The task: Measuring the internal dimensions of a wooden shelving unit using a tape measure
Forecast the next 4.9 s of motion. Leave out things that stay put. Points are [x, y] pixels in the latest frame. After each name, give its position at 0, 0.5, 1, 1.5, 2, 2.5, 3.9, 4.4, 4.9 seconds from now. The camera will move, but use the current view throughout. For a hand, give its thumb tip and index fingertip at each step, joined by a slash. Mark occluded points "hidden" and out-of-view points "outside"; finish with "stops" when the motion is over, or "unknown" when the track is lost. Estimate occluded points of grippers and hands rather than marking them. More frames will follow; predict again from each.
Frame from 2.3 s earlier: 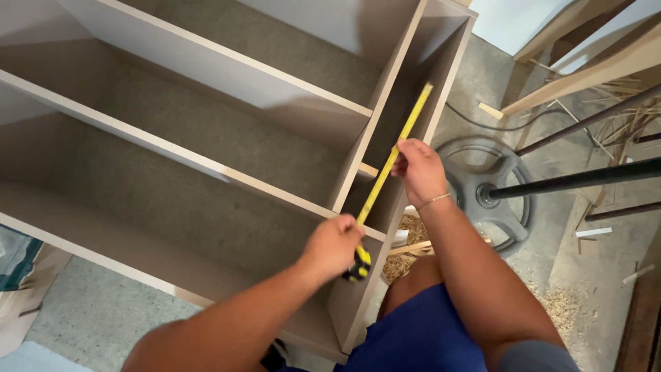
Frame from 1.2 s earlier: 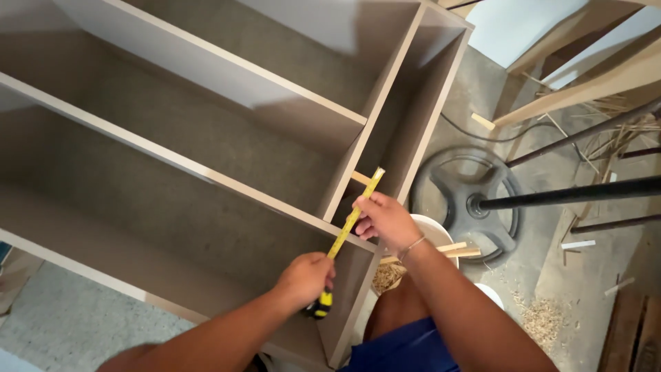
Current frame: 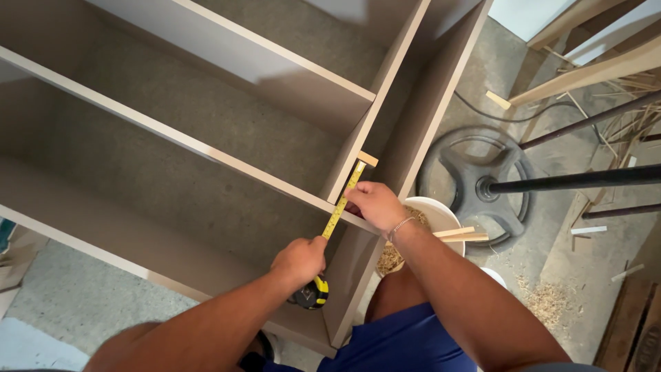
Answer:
yellow and black tape measure: [312, 291] [312, 290] [312, 290] [312, 293] [309, 295] [309, 296] [347, 239] [488, 267] [484, 287]
left hand: [326, 240]/[330, 272] [329, 239]/[329, 274] [324, 237]/[324, 269] [327, 238]/[315, 262] [324, 240]/[309, 261] [326, 240]/[312, 262] [341, 198]/[349, 200] [300, 168]/[297, 187] [314, 205]/[314, 200]
right hand: [345, 193]/[348, 203] [343, 192]/[346, 203] [376, 173]/[382, 146] [368, 170]/[369, 164] [367, 173]/[367, 162] [367, 174]/[367, 162] [346, 208]/[331, 194] [463, 241]/[465, 254] [460, 263]/[465, 278]

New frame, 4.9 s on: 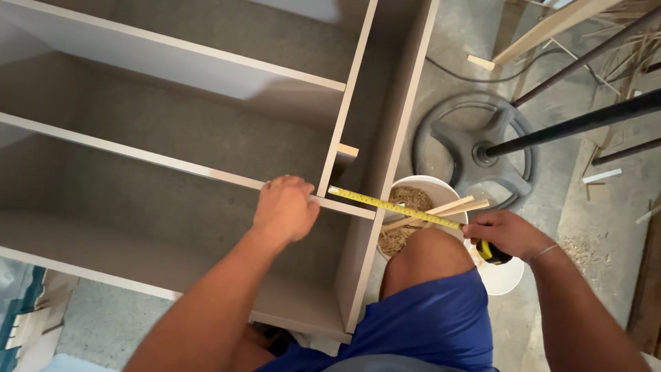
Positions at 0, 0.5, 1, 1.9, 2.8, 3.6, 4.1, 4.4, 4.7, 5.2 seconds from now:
yellow and black tape measure: [492, 250] [488, 251] [496, 248] [323, 217] [300, 281] [303, 295] stops
left hand: [309, 200]/[309, 195] [312, 202]/[314, 196] [317, 200]/[312, 192] [338, 194]/[343, 195] [320, 258]/[313, 264] [316, 272]/[312, 276] [316, 259]/[316, 276] stops
right hand: [463, 230]/[471, 244] [460, 229]/[470, 244] [468, 226]/[471, 238] [344, 159]/[337, 158] [358, 157]/[362, 138] [360, 154]/[359, 142] stops

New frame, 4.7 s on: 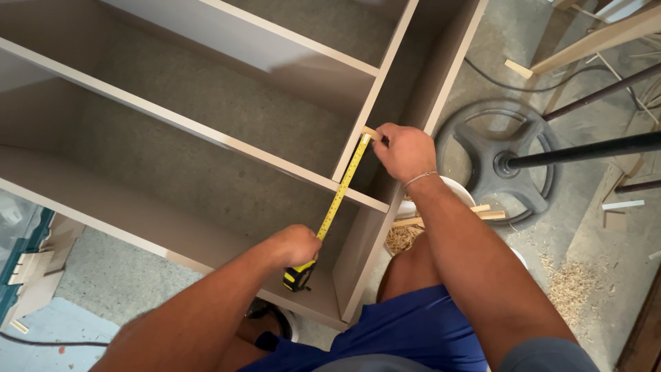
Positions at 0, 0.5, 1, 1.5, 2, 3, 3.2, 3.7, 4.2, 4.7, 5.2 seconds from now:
yellow and black tape measure: [299, 275] [298, 274] [297, 274] [297, 274] [297, 275] [330, 224] [325, 228] [324, 228] [327, 228] [324, 226] [329, 236]
left hand: [319, 241]/[315, 259] [317, 241]/[313, 260] [316, 241]/[312, 260] [317, 241]/[313, 260] [319, 244]/[316, 262] [344, 202]/[346, 209] [341, 205]/[342, 211] [341, 205]/[341, 208] [342, 204]/[342, 209] [342, 203]/[340, 207] [341, 217]/[339, 219]
right hand: [378, 144]/[379, 136] [375, 146]/[377, 133] [375, 143]/[377, 135] [375, 147]/[378, 131] [374, 148]/[377, 128] [394, 88]/[393, 101] [387, 92]/[387, 103] [387, 93]/[384, 105] [385, 93]/[383, 104] [388, 93]/[383, 102] [392, 89]/[388, 96]

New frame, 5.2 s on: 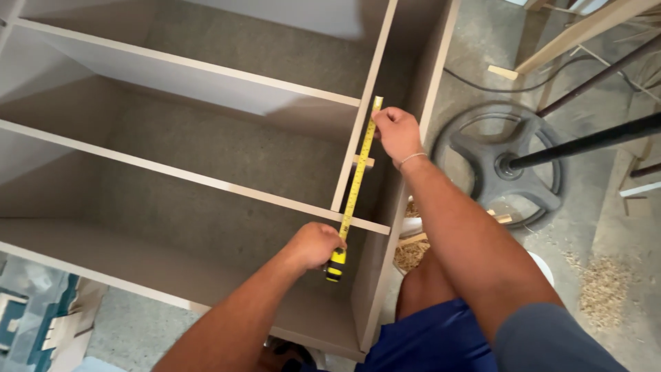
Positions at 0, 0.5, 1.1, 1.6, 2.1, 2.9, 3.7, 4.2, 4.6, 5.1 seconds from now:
yellow and black tape measure: [336, 265] [325, 266] [326, 269] [326, 268] [326, 268] [326, 266] [319, 246] [316, 231] [325, 187] [324, 179]
left hand: [345, 244]/[343, 245] [340, 241]/[341, 248] [341, 243]/[340, 250] [341, 244]/[340, 251] [341, 242]/[340, 249] [340, 237]/[339, 244] [330, 219]/[332, 223] [327, 203]/[328, 207] [337, 168]/[337, 170] [336, 160]/[336, 164]
right hand: [376, 114]/[373, 120] [370, 120]/[371, 126] [367, 123]/[369, 129] [367, 122]/[369, 129] [366, 123]/[370, 130] [375, 111]/[378, 102] [377, 126]/[371, 101] [375, 126]/[368, 101] stops

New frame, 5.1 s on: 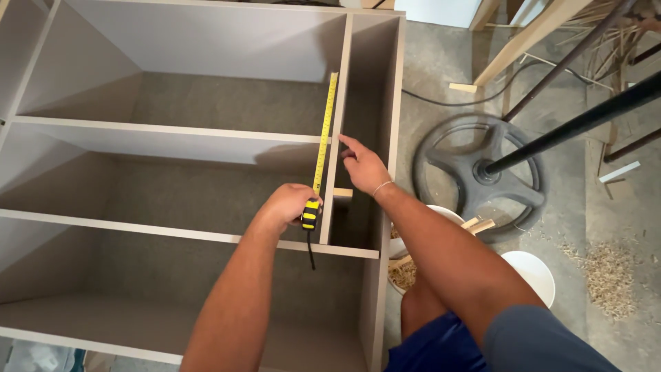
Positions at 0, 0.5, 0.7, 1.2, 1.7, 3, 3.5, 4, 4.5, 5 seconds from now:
yellow and black tape measure: [311, 214] [311, 216] [310, 216] [314, 218] [314, 223] [318, 221] [305, 214] [284, 307] [315, 307] [317, 301]
left hand: [320, 195]/[321, 198] [317, 196]/[318, 200] [316, 198]/[317, 202] [319, 200]/[319, 203] [321, 204]/[319, 207] [322, 203]/[321, 207] [308, 196]/[310, 199] [291, 278]/[294, 283] [316, 285]/[316, 288] [316, 279]/[317, 283]

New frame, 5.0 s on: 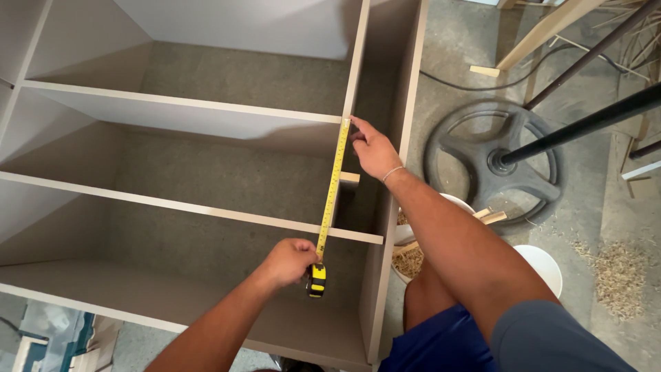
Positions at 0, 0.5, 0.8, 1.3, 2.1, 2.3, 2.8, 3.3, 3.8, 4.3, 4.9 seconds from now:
yellow and black tape measure: [317, 279] [317, 281] [317, 281] [317, 278] [320, 272] [321, 273] [321, 273] [319, 272] [310, 248] [321, 192] [324, 190]
left hand: [317, 258]/[318, 262] [318, 260]/[317, 264] [317, 260]/[317, 264] [317, 258]/[318, 261] [321, 251]/[322, 253] [320, 251]/[322, 254] [321, 251]/[322, 255] [319, 251]/[320, 254] [311, 222]/[313, 226] [324, 174]/[325, 176] [325, 171]/[327, 174]

